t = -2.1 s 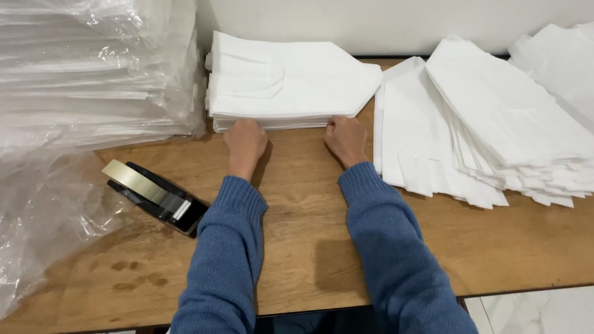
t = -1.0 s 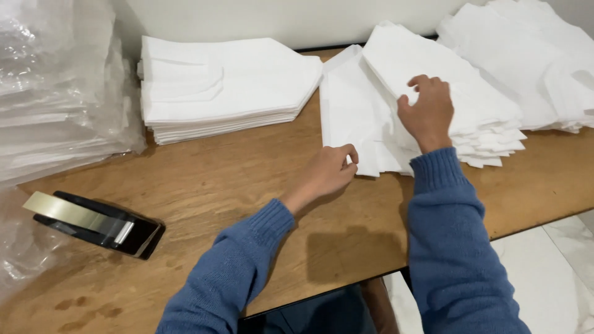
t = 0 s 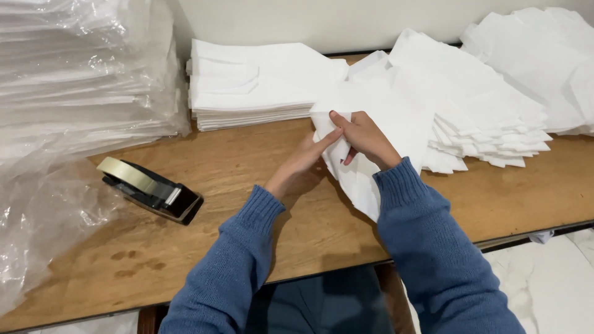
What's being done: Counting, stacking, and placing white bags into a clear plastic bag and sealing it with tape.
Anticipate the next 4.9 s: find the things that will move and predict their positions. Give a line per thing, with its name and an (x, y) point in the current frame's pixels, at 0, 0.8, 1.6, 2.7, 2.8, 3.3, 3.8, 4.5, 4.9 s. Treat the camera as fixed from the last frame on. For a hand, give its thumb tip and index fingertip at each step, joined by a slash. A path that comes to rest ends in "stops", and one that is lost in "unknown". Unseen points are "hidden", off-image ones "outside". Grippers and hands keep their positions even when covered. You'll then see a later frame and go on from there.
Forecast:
white bag: (373, 139) (309, 192) (312, 192) hidden hidden hidden hidden hidden hidden
white bag: (469, 85) (469, 85) hidden (303, 179) (302, 177) (302, 177) (302, 177) hidden hidden
white bag: hidden hidden hidden (454, 83) (454, 83) (454, 83) (454, 89) (316, 172) (306, 179)
left hand: (353, 130)/(353, 139) (231, 169)/(215, 130) (309, 217)/(303, 172) (254, 214)/(253, 184) (257, 213)/(258, 177) (378, 213)/(377, 180) (360, 193)/(355, 165) (217, 121)/(218, 126) (275, 161)/(255, 133)
right hand: (336, 118)/(334, 136) (392, 151)/(375, 125) unknown

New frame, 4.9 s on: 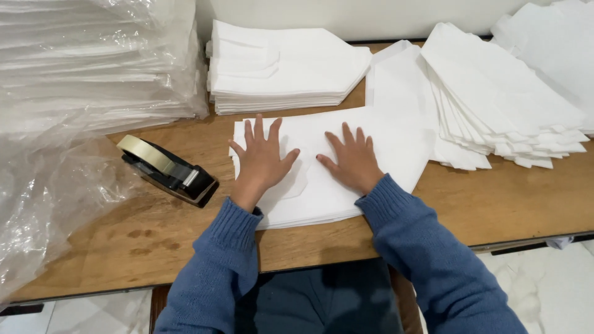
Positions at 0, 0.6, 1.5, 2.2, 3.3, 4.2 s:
white bag: (499, 82) (499, 82) (402, 128) (325, 167) (325, 167) hidden
white bag: hidden hidden (510, 79) (510, 79) (476, 122) (315, 160)
left hand: (294, 148)/(275, 118) (317, 170)/(312, 138) (350, 159)/(324, 96) (297, 168)/(287, 128) (393, 186)/(366, 138) (363, 184)/(360, 146)
right hand: (318, 154)/(327, 134) (384, 135)/(391, 111) (417, 135)/(413, 95) (317, 161)/(310, 146) (427, 130)/(428, 120) (374, 138)/(382, 116)

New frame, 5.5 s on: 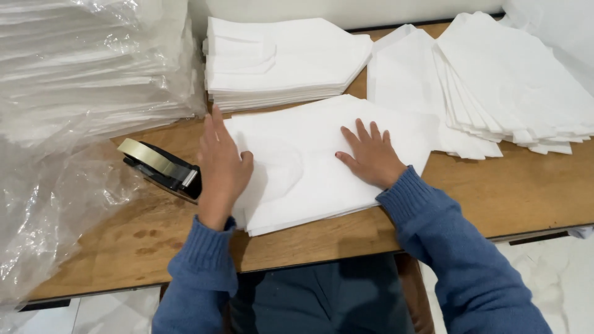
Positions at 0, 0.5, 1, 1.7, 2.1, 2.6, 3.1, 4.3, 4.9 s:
white bag: (515, 74) (515, 74) (498, 77) (325, 136) (310, 165) (311, 160) (311, 160) hidden hidden
white bag: hidden hidden hidden (514, 75) (514, 75) (518, 76) (415, 135) (322, 151) hidden
white bag: hidden hidden hidden hidden hidden hidden (516, 75) (509, 76) (351, 148)
left hand: (247, 156)/(222, 109) (406, 206)/(408, 173) (376, 161)/(369, 132) (256, 138)/(233, 99) (292, 139)/(273, 105) (349, 219)/(371, 178) (333, 156)/(327, 130) (376, 204)/(378, 169) (324, 163)/(278, 114)
right hand: (339, 155)/(345, 130) (474, 114)/(496, 80) (494, 83)/(487, 45) (322, 133)/(318, 106) (351, 149)/(353, 132) (501, 142)/(494, 124) (411, 80)/(418, 67) (479, 136)/(477, 114) (354, 109)/(337, 105)

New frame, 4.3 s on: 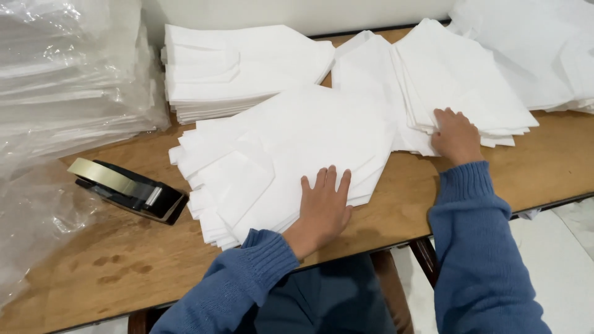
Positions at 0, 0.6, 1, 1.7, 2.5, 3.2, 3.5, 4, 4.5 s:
white bag: (459, 79) (320, 155) (285, 168) (291, 159) hidden hidden hidden hidden hidden
white bag: hidden (447, 87) (447, 87) (458, 87) (284, 173) (293, 167) (299, 170) hidden hidden
stack of white bags: hidden hidden hidden hidden hidden (295, 170) (302, 171) (316, 117) (309, 128)
left hand: (349, 207)/(348, 173) (294, 172)/(244, 124) (220, 162)/(152, 111) (346, 196)/(337, 178) (240, 163)/(191, 123) (224, 144)/(175, 122) (221, 143)/(174, 141) (217, 133)/(172, 105) (214, 185)/(182, 119)
right hand: (438, 135)/(435, 115) (320, 116)/(304, 113) (284, 167)/(284, 146) (434, 138)/(423, 119) (331, 127)/(336, 88) (356, 136)/(385, 110) (374, 136)/(392, 115) (413, 118)/(458, 83) (419, 134)/(428, 96)

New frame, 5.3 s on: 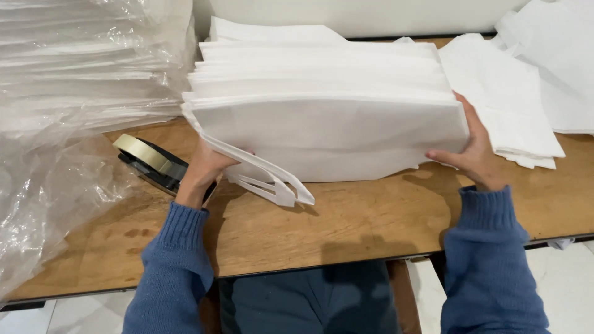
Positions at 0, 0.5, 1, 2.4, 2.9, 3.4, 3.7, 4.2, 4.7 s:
stack of white bags: (329, 116) (330, 126) (331, 120) (301, 114) (300, 102) (287, 86) (396, 44) (372, 29) (374, 33)
left hand: (252, 151)/(237, 115) (248, 153)/(232, 117) (247, 147)/(243, 130) (232, 145)/(208, 112) (254, 115)/(239, 105) (267, 79)/(250, 82) outside (199, 40)/(205, 33) (235, 75)/(243, 75)
right hand: (431, 151)/(456, 94) (429, 147)/(438, 122) (428, 140)/(447, 119) (393, 130)/(418, 101) (267, 199)/(283, 169) (301, 138)/(291, 117) (400, 56)/(417, 84) outside outside

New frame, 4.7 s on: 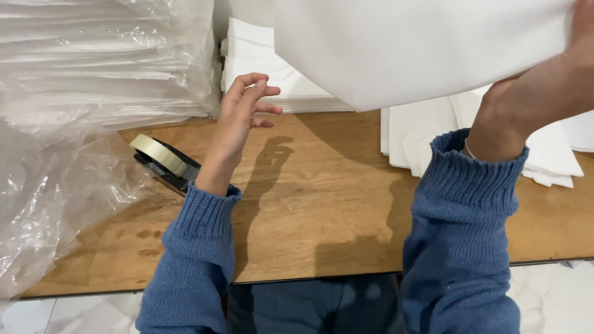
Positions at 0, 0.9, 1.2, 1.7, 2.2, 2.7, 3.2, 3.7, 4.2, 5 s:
stack of white bags: (413, 46) (321, 72) (321, 50) (316, 60) (313, 57) (313, 48) (316, 47) (257, 81) stops
clear plastic bag: (58, 195) (58, 195) (58, 195) (58, 195) (58, 195) (58, 195) (58, 195) (58, 195) outside (171, 120)
left hand: (264, 82)/(270, 82) (298, 93)/(268, 109) (287, 78)/(255, 84) (289, 92)/(254, 99) (291, 81)/(282, 104) (274, 80)/(272, 97) (280, 75)/(278, 93) (235, 68)/(212, 55) (45, 203)/(37, 180) (147, 205)/(130, 176)
right hand: outside/(590, 3) (366, 98)/(371, 111) (363, 71)/(361, 74) (366, 78)/(364, 94) (387, 79)/(374, 99) (384, 72)/(373, 98) (389, 67)/(368, 86) (301, 59)/(335, 15) (92, 188)/(37, 164) (302, 65)/(332, 40)

